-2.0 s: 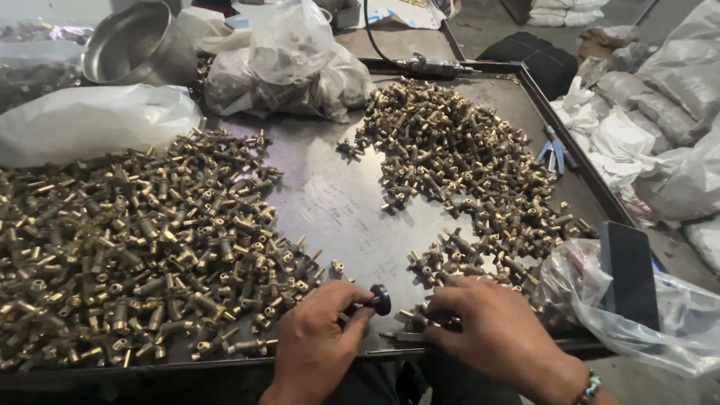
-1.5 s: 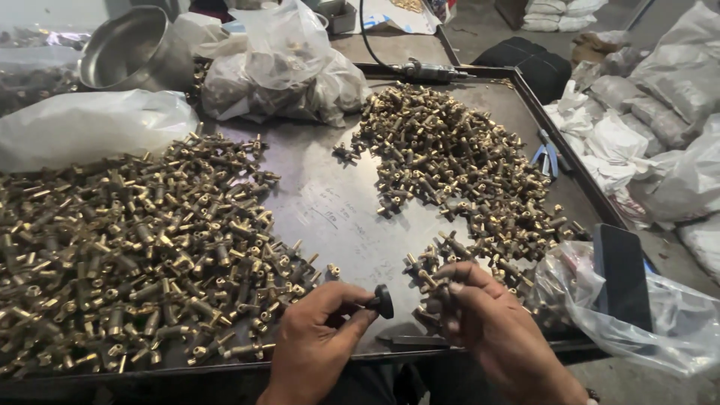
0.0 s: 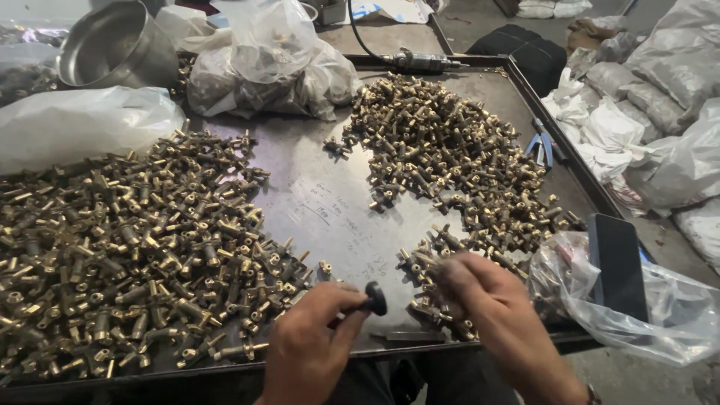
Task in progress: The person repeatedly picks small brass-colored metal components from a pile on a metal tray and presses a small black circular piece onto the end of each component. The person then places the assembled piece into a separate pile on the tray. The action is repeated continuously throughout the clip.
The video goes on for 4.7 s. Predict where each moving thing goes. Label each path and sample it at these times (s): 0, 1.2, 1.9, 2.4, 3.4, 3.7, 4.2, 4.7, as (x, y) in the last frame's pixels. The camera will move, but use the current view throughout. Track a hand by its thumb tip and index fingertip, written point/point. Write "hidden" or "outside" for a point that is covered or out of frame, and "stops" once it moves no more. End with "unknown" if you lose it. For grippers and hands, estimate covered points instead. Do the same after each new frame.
black round knob: (375, 298) (390, 300) (395, 300) (398, 311) (372, 294) (374, 295) (383, 298) (398, 303)
brass valve component: hidden (420, 299) (422, 298) (418, 309) (404, 235) hidden hidden hidden
brass valve component: hidden hidden hidden hidden hidden (437, 299) (433, 280) (424, 300)
left hand: (363, 310)/(359, 299) (378, 312)/(376, 298) (384, 313)/(382, 297) (382, 316)/(382, 302) (355, 310)/(355, 292) (364, 307)/(358, 294) (371, 310)/(369, 297) (385, 316)/(384, 300)
right hand: (450, 266)/(434, 281) (433, 294)/(421, 294) (437, 291)/(424, 304) (425, 311)/(414, 306) (430, 246)/(424, 219) (414, 310)/(420, 288) (440, 282)/(440, 281) (438, 301)/(428, 299)

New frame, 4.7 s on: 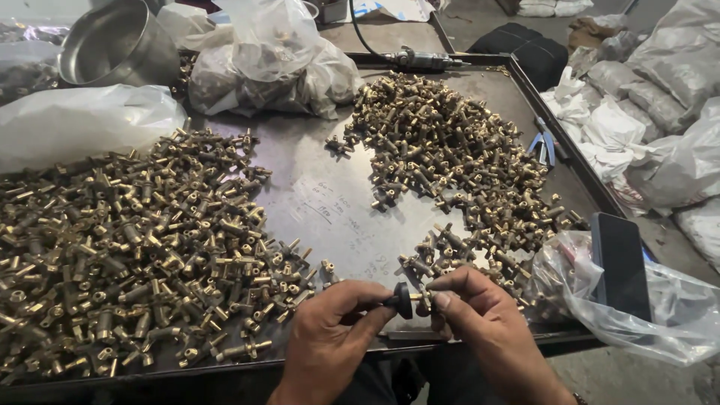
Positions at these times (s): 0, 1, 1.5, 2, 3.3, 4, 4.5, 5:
black round knob: (402, 300) (407, 309) (407, 306) (389, 298) (398, 294) (402, 299) (401, 311) (417, 309)
brass valve component: hidden hidden hidden hidden (422, 294) (422, 301) (418, 311) (434, 311)
left hand: (389, 313)/(388, 297) (393, 319)/(397, 301) (394, 315)/(390, 303) (375, 309)/(373, 296) (387, 305)/(388, 291) (390, 307)/(390, 293) (386, 306)/(392, 299) (402, 316)/(404, 304)
right hand: (441, 298)/(431, 295) (432, 319)/(428, 304) (447, 300)/(439, 301) (423, 243)/(427, 215) (437, 308)/(433, 298) (437, 316)/(426, 298) (431, 323)/(430, 307) (444, 313)/(433, 309)

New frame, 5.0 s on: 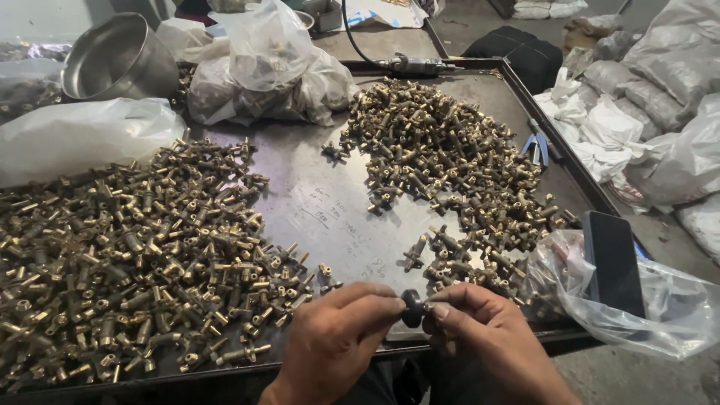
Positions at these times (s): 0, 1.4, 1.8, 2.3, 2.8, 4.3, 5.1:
black round knob: (412, 308) (388, 290) (379, 294) (384, 293) (392, 293) (379, 279) (386, 294)
brass valve component: (431, 311) (454, 289) hidden hidden hidden hidden hidden
brass valve component: (414, 254) (414, 254) (414, 254) (413, 255) (416, 292) (438, 241) (286, 226)
left hand: (397, 315)/(398, 304) (376, 301)/(372, 289) (366, 304)/(362, 292) (372, 304)/(368, 293) (380, 302)/(380, 289) (371, 294)/(365, 281) (376, 305)/(374, 288)
right hand: (441, 313)/(430, 309) (474, 285)/(465, 285) (416, 228)/(407, 188) (422, 257)/(423, 249) (434, 296)/(425, 291) (455, 239)/(439, 237) (429, 292)/(424, 266)

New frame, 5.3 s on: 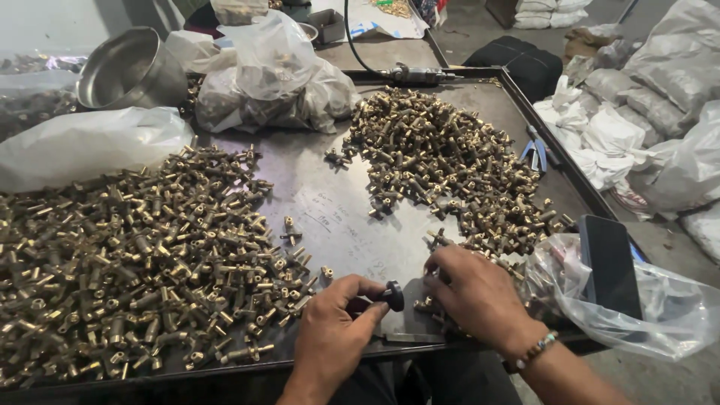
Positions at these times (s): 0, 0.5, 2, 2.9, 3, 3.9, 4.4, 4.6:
black round knob: (394, 296) (397, 293) (400, 297) (411, 299) (410, 299) (395, 291) (395, 289) (400, 295)
brass valve component: (435, 278) (424, 290) (421, 296) (428, 295) (427, 295) hidden hidden hidden
brass valve component: hidden hidden hidden hidden hidden (450, 237) (427, 287) (427, 297)
left hand: (384, 306)/(381, 293) (387, 302)/(388, 291) (385, 306)/(389, 288) (396, 312)/(400, 301) (395, 310)/(397, 299) (383, 304)/(379, 291) (383, 301)/(383, 288) (388, 306)/(388, 292)
right hand: (427, 282)/(434, 270) (437, 301)/(429, 287) (429, 307)/(426, 293) (437, 292)/(428, 292) (438, 289)/(430, 287) (449, 241)/(450, 226) (440, 297)/(432, 289) (438, 302)/(429, 300)

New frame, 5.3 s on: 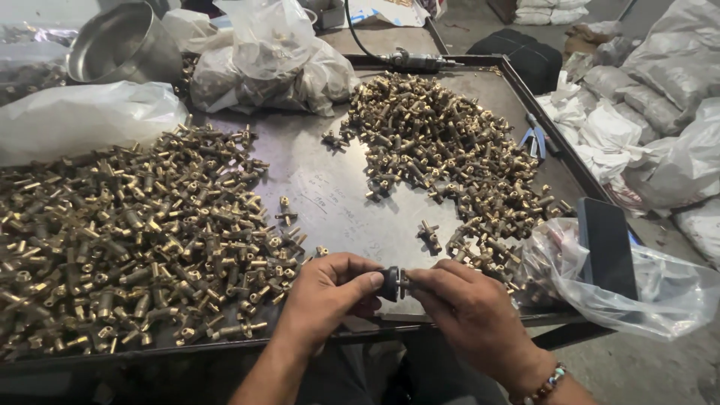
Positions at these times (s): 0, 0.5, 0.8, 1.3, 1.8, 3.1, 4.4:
black round knob: (390, 283) (403, 283) (394, 268) (395, 273) (393, 265) (401, 280) (391, 267)
brass valve component: (407, 283) (427, 284) (361, 194) hidden hidden hidden hidden
brass valve component: (429, 235) (429, 235) (429, 233) (430, 229) (426, 264) (422, 284) hidden
left hand: (375, 279)/(382, 274) (390, 293)/(389, 280) (385, 277)/(379, 270) (385, 283)/(381, 272) (382, 274)/(380, 262) (388, 291)/(386, 275) (380, 279)/(374, 265)
right hand: (419, 294)/(412, 277) (436, 277)/(431, 297) (418, 217)/(413, 173) (431, 241)/(444, 229) (435, 267)/(426, 261) (427, 272)/(421, 297) (436, 271)/(437, 262)

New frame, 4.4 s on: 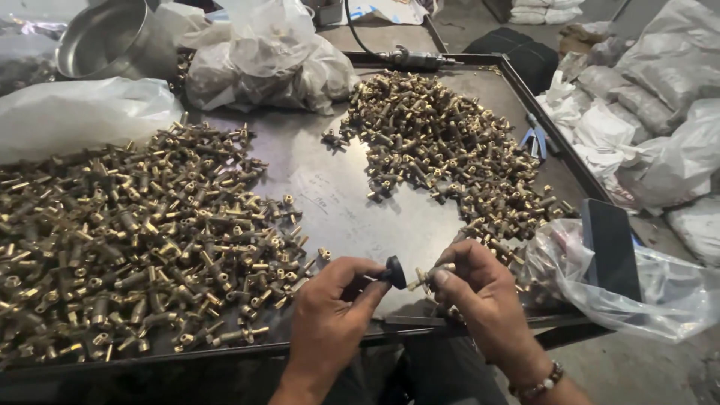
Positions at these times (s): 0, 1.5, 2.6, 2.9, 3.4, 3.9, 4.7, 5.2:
brass valve component: (428, 279) (415, 282) (274, 208) hidden hidden hidden hidden hidden
brass valve component: hidden hidden hidden (390, 193) (433, 236) (419, 278) (427, 282) (406, 280)
left hand: (384, 284)/(377, 271) (383, 283)/(385, 271) (380, 283)/(370, 274) (383, 288)/(377, 278) (381, 282)/(375, 266) (387, 285)/(383, 271) (390, 288)/(392, 272) (373, 276)/(379, 269)
right hand: (439, 275)/(440, 266) (429, 291)/(425, 279) (373, 192)/(369, 149) (400, 193)/(390, 189) (444, 242)/(436, 235) (429, 282)/(415, 290) (430, 271)/(436, 300) (412, 286)/(408, 283)

